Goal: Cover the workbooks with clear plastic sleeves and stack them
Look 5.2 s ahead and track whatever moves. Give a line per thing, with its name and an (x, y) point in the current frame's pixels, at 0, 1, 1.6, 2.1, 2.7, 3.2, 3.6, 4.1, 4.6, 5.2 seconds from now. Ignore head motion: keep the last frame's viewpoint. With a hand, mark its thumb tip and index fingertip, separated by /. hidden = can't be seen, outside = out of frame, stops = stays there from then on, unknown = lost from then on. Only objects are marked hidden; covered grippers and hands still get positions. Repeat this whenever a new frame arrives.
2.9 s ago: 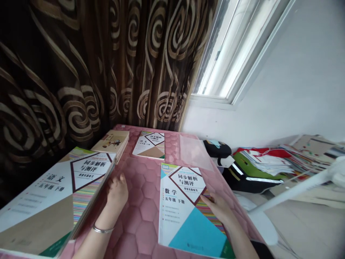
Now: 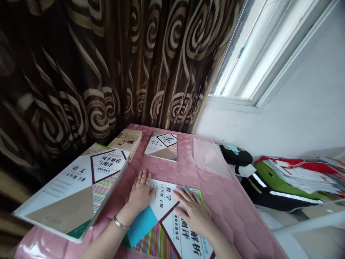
clear plastic book sleeve: (167, 169) (167, 169) (167, 169) (167, 169) (167, 169) (167, 169) (166, 167) (165, 163) (167, 165) (169, 159)
left hand: (153, 188)/(149, 175) (142, 185)/(142, 177) (142, 185)/(141, 177) (142, 185)/(141, 177) (142, 186)/(141, 176) (142, 185)/(141, 176) (142, 178)/(142, 177) (144, 177)/(141, 183) (144, 171)/(140, 166) (150, 151)/(148, 151)
right hand: (175, 208)/(171, 192) (186, 198)/(181, 189) (187, 197)/(183, 189) (185, 198)/(181, 189) outside/(159, 230) outside/(156, 231) (174, 209)/(173, 220) (166, 181)/(165, 173) (160, 191)/(158, 179) (161, 189)/(161, 174)

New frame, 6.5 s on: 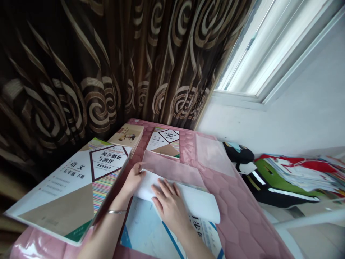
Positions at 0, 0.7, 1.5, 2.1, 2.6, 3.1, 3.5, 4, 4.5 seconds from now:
clear plastic book sleeve: (171, 169) (173, 169) (172, 164) (172, 164) (172, 164) (172, 163) stops
left hand: (148, 173)/(146, 164) (147, 171)/(147, 166) (146, 168)/(145, 164) (149, 171)/(145, 166) (147, 167)/(144, 166) stops

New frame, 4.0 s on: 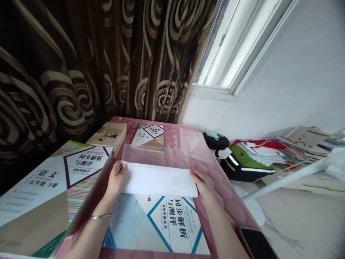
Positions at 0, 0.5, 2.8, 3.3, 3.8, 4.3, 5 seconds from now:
clear plastic book sleeve: (156, 157) (157, 157) (157, 164) (157, 164) (157, 166) (158, 165) (158, 168)
left hand: (128, 164)/(126, 165) (128, 164)/(126, 166) (170, 174)/(170, 176) (173, 172)/(171, 176) (174, 173)/(172, 177) (159, 172)/(160, 173) (125, 170)/(124, 168)
right hand: (188, 172)/(188, 175) (189, 173)/(189, 174) (190, 184)/(191, 187) unknown

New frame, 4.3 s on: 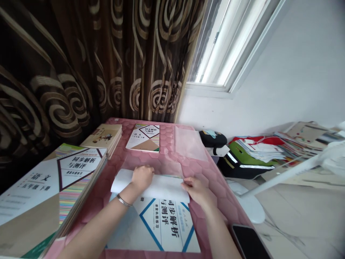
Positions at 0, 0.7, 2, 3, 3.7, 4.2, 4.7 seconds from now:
left hand: (152, 172)/(154, 173) (119, 171)/(118, 169) (119, 174)/(119, 165) (119, 178)/(122, 167) (119, 173)/(122, 168) (121, 175)/(121, 167) (119, 174)/(118, 168)
right hand: (183, 183)/(182, 181) (182, 183)/(182, 181) (136, 198)/(133, 183) (135, 201)/(131, 188) (136, 198)/(133, 185) (136, 196)/(134, 183) unknown

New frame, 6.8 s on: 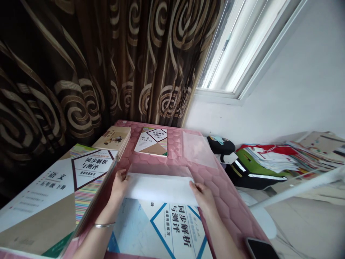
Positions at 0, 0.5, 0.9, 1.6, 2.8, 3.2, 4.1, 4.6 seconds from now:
math workbook with white and turquoise cover: (159, 217) (159, 216) (159, 215) (160, 213) (160, 212) stops
clear plastic book sleeve: (160, 170) (160, 167) (161, 166) (161, 164) (161, 162) stops
left hand: (129, 175)/(126, 170) (131, 174)/(126, 171) (131, 174)/(130, 177) (130, 173)/(130, 179) stops

